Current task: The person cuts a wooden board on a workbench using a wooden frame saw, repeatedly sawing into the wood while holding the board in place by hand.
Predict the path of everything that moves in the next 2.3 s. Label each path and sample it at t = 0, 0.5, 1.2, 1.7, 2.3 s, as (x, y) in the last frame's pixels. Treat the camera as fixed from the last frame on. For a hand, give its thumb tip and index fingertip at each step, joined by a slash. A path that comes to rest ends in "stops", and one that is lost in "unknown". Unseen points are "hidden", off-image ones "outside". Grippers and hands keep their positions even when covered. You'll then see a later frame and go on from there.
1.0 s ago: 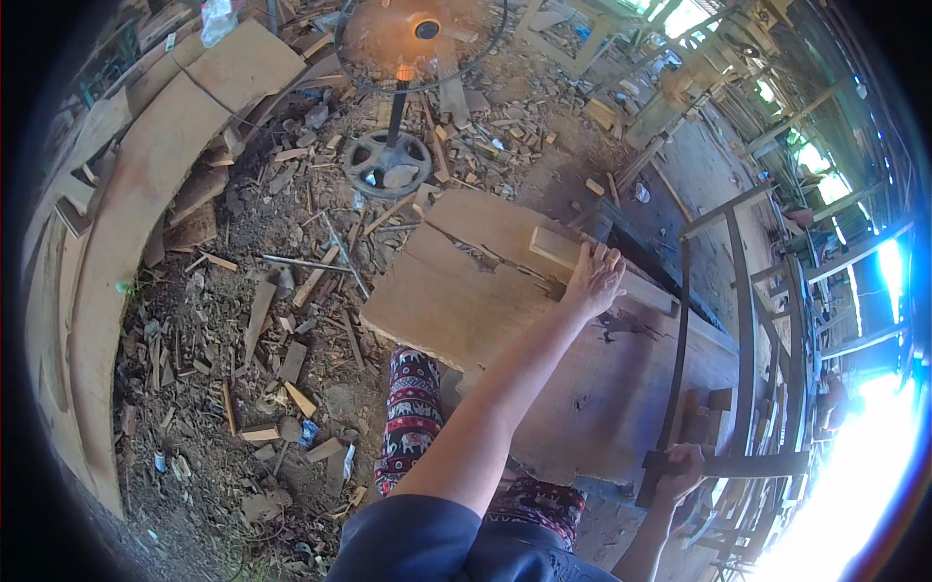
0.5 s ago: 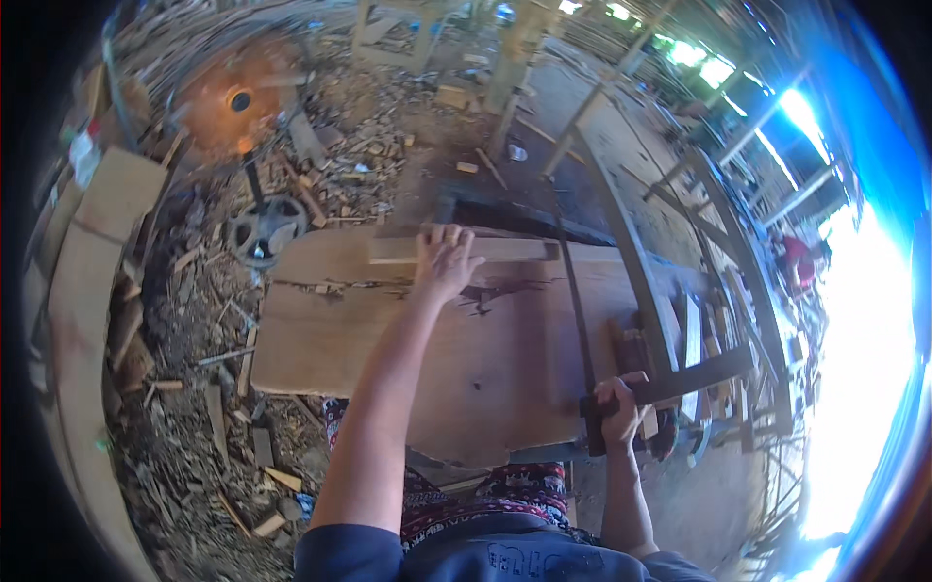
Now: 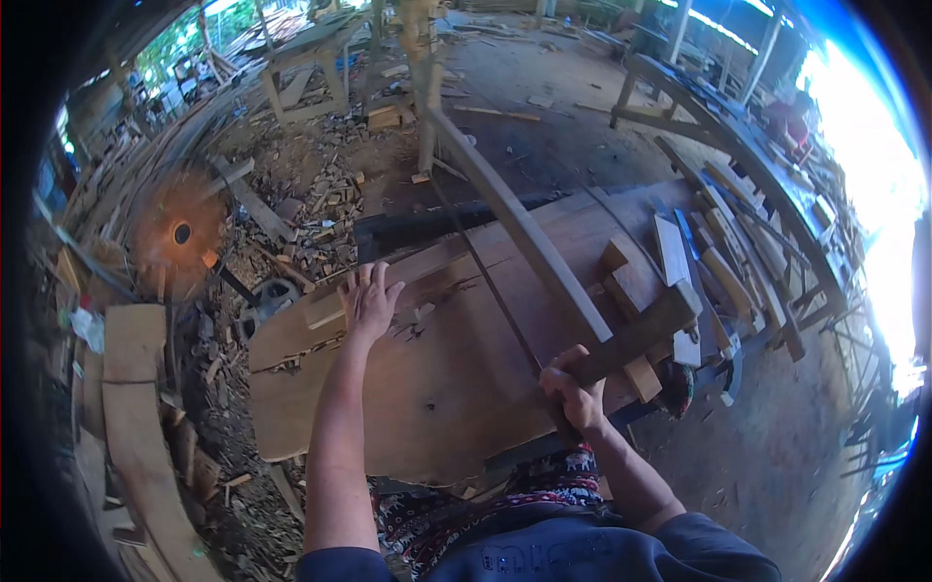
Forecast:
wooden frame saw: (527, 240) (519, 232) (521, 227) (509, 232) (493, 210)
short wooden board: (376, 284) (391, 280) (384, 297) (381, 322) (381, 322)
left hand: (400, 286)/(385, 266) (395, 285)/(381, 263) (375, 311)/(368, 291) (449, 252)/(437, 237) (456, 255)/(443, 239)
right hand: (556, 369)/(557, 374) (541, 358)/(546, 362) (538, 347)/(543, 352) (539, 357)/(541, 361) (527, 328)/(528, 333)

